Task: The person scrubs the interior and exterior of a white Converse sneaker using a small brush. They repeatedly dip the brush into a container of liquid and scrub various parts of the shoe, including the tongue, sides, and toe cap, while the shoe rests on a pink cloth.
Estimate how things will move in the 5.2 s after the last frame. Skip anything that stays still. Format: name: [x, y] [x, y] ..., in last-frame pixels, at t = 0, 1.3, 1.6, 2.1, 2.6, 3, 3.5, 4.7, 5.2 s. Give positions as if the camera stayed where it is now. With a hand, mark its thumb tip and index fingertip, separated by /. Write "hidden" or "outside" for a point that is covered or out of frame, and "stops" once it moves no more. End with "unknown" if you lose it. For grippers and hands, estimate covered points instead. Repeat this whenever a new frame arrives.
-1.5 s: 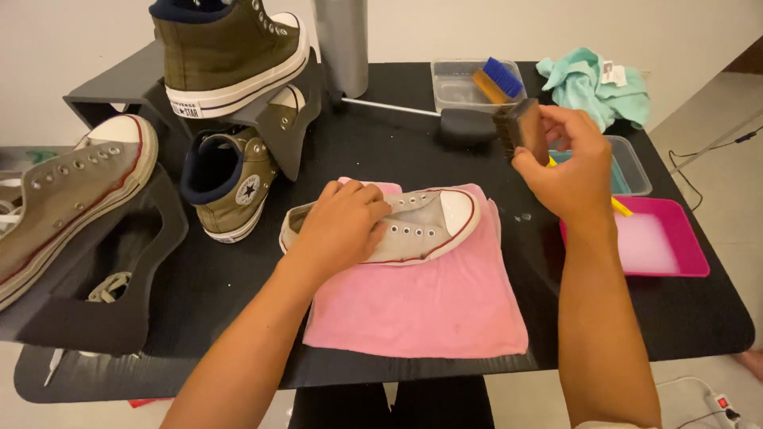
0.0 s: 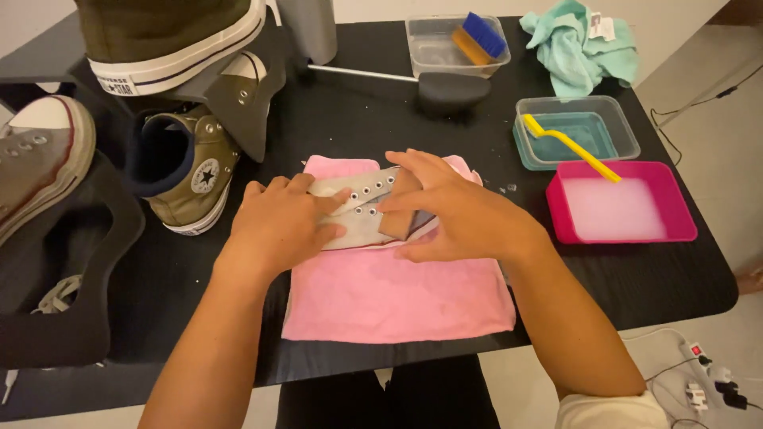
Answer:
off-white low-top Converse sneaker: [361, 214] [364, 210] [382, 204] [371, 215] [376, 192] stops
wooden shoe brush with dark bristles: [402, 205] [416, 167] [449, 129] [427, 178] [421, 164] [403, 171] [405, 177] [424, 142] [410, 147]
left hand: [335, 230]/[345, 206] [340, 254]/[356, 193] [395, 257]/[358, 204] [365, 236]/[336, 235] [342, 196]/[347, 208] [348, 182]/[346, 212] [357, 194]/[351, 210] [355, 196]/[351, 207] [359, 201]/[353, 210]
right hand: [405, 255]/[379, 216] [415, 209]/[403, 130] [434, 172]/[453, 90] [425, 213]/[421, 152] [414, 200]/[418, 141] [394, 207]/[393, 151] [400, 213]/[397, 156] [413, 179]/[419, 120] [402, 184]/[407, 123]

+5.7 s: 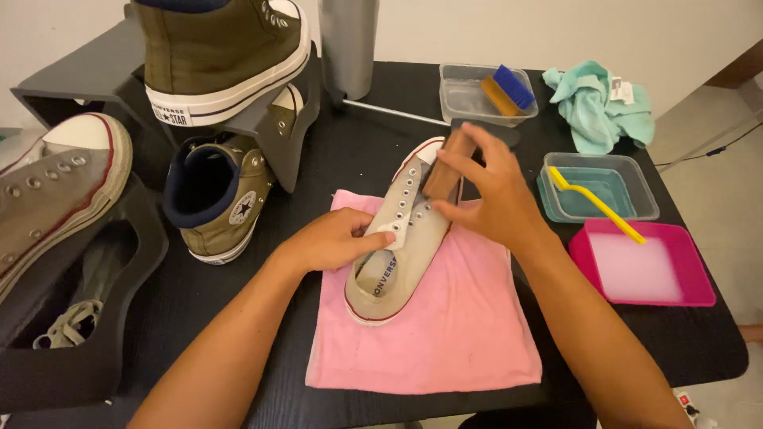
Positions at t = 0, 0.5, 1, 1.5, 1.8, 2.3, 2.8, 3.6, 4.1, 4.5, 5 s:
wooden shoe brush with dark bristles: [448, 167] [439, 151] [429, 154] [447, 147] [459, 166] [458, 177] [451, 203] [427, 248] [425, 263] [427, 262] [426, 244]
left hand: [387, 237]/[381, 245] [388, 242]/[383, 247] [384, 254]/[381, 246] [382, 254]/[383, 245] [382, 252]/[383, 245] [383, 252]/[382, 247] [388, 248]/[383, 248] stops
right hand: [437, 204]/[439, 152] [433, 188]/[429, 144] [438, 198]/[416, 152] [449, 193]/[434, 138] [458, 208]/[452, 143] [446, 215]/[465, 158] [439, 236]/[445, 176] [425, 292]/[414, 227] [427, 311]/[411, 237] [423, 305]/[413, 241] [420, 287]/[418, 218]

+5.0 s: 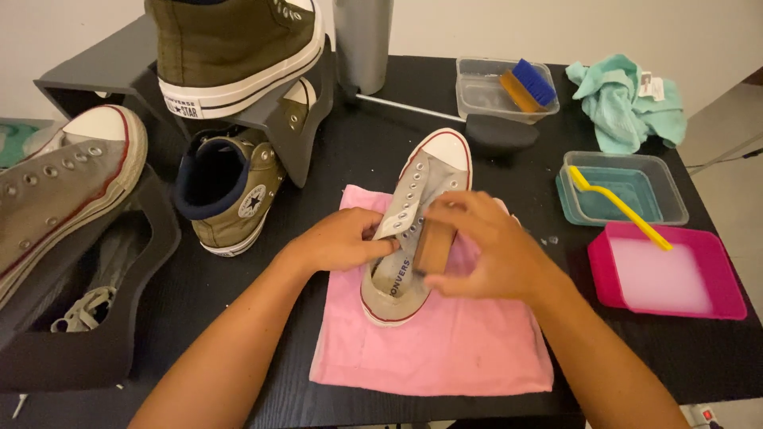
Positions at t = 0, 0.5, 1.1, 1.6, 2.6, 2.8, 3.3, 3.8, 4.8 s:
wooden shoe brush with dark bristles: [434, 243] [425, 248] [429, 223] [439, 243] [446, 239] [461, 201] [458, 203] [448, 221] [434, 244]
right hand: [426, 287]/[426, 216] [420, 292]/[418, 217] [416, 257]/[426, 198] [435, 288]/[428, 223] [443, 283]/[435, 221] [447, 237]/[454, 182] [443, 238]/[453, 175] [439, 256]/[441, 196] [433, 289]/[424, 216]

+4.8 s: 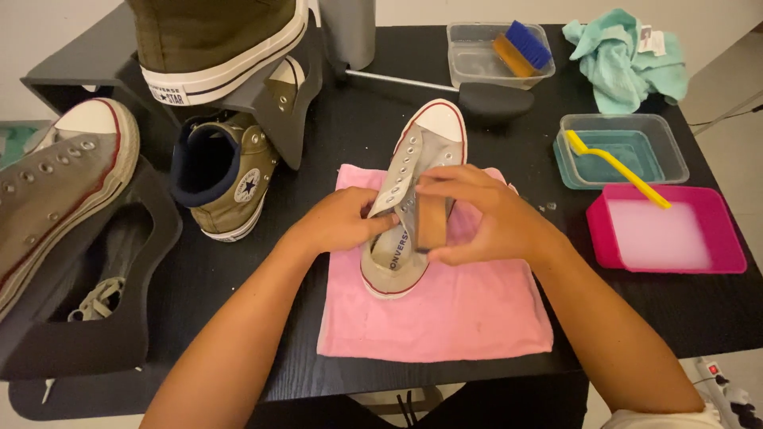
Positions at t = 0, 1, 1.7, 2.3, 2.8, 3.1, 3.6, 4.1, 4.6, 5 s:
wooden shoe brush with dark bristles: [430, 217] [431, 198] [447, 182] [442, 171] [436, 193] [443, 199] [451, 187] [461, 176] [443, 216] [431, 255]
left hand: [395, 220]/[390, 214] [409, 219]/[387, 215] [406, 222]/[393, 217] [401, 221]/[391, 212] [401, 222]/[391, 212] [401, 221]/[390, 209] [400, 218]/[392, 208] [383, 209]/[387, 216] [394, 221]/[386, 222] [384, 221]/[386, 218]
right hand: [432, 260]/[419, 189] [434, 244]/[431, 165] [436, 218]/[446, 150] [424, 201]/[450, 137] [425, 234]/[431, 165] [440, 241]/[437, 172] [444, 224]/[449, 157] [447, 213]/[462, 148] [439, 259]/[432, 191] [434, 308]/[423, 232]

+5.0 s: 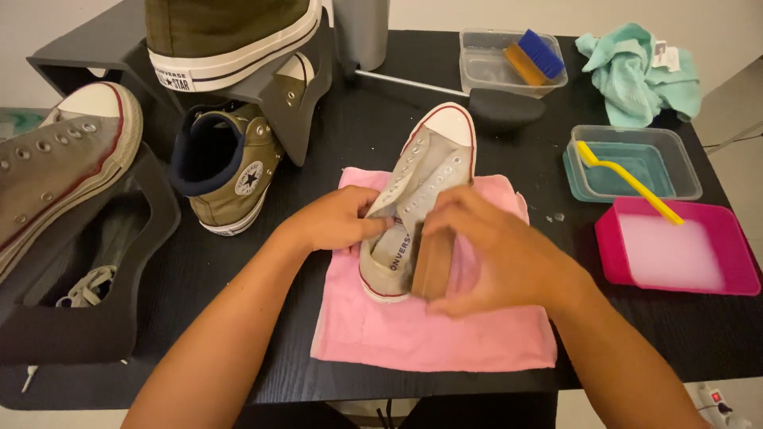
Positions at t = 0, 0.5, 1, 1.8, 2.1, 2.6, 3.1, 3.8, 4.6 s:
off-white low-top Converse sneaker: [417, 203] [414, 198] [414, 198] [411, 172] [398, 168] [407, 175] [408, 177] [409, 181] [429, 218]
wooden shoe brush with dark bristles: [433, 260] [413, 266] [425, 253] [486, 181] [449, 219] [460, 194] [457, 197] [465, 194] [555, 137]
left hand: [386, 223]/[387, 221] [384, 213]/[387, 220] [384, 213]/[386, 219] [395, 185]/[407, 198] [393, 186]/[405, 198] [395, 197]/[400, 206] [399, 198]/[406, 209] [389, 191]/[397, 202] [406, 232]/[393, 240]
right hand: [434, 315]/[426, 235] [407, 327]/[403, 240] [412, 309]/[413, 225] [463, 232]/[500, 148] [424, 273]/[450, 188] [442, 229]/[462, 157] [434, 237]/[465, 162] [445, 234]/[477, 159] [524, 153]/[586, 101]

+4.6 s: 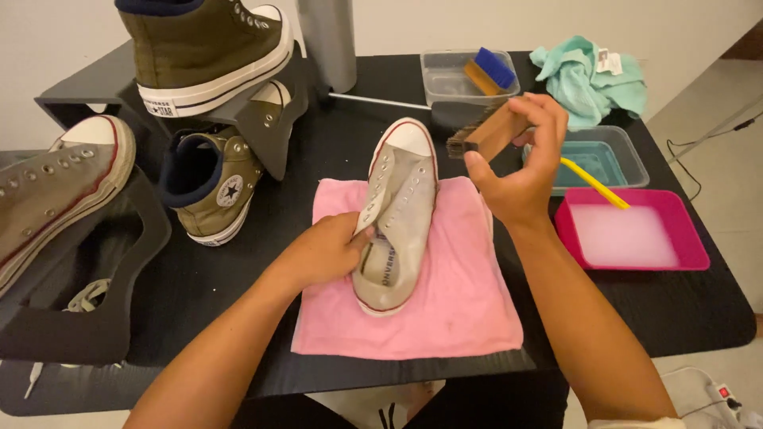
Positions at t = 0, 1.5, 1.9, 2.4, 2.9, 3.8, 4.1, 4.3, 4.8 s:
off-white low-top Converse sneaker: [397, 217] [407, 171] [410, 147] [379, 138] [380, 137] [408, 142] [441, 152] [450, 155] [439, 167]
wooden shoe brush with dark bristles: [490, 133] [509, 125] [518, 118] [420, 60] [440, 46] [486, 105] [501, 62] [486, 51] [483, 88]
left hand: [375, 230]/[367, 240] [429, 75]/[421, 89] [380, 13]/[429, 67] [321, 7]/[381, 56] [308, 0]/[400, 28] [324, 36]/[444, 56] [388, 71]/[482, 81] [388, 84]/[493, 98] [305, 54]/[478, 66]
right hand: [465, 150]/[512, 101] [493, 141]/[537, 93] [484, 186]/[562, 86] [439, 137]/[391, 35] [428, 70]/[441, 1] [463, 131]/[479, 75] [492, 63]/[492, 14] [479, 60]/[477, 4] [464, 111]/[462, 46]

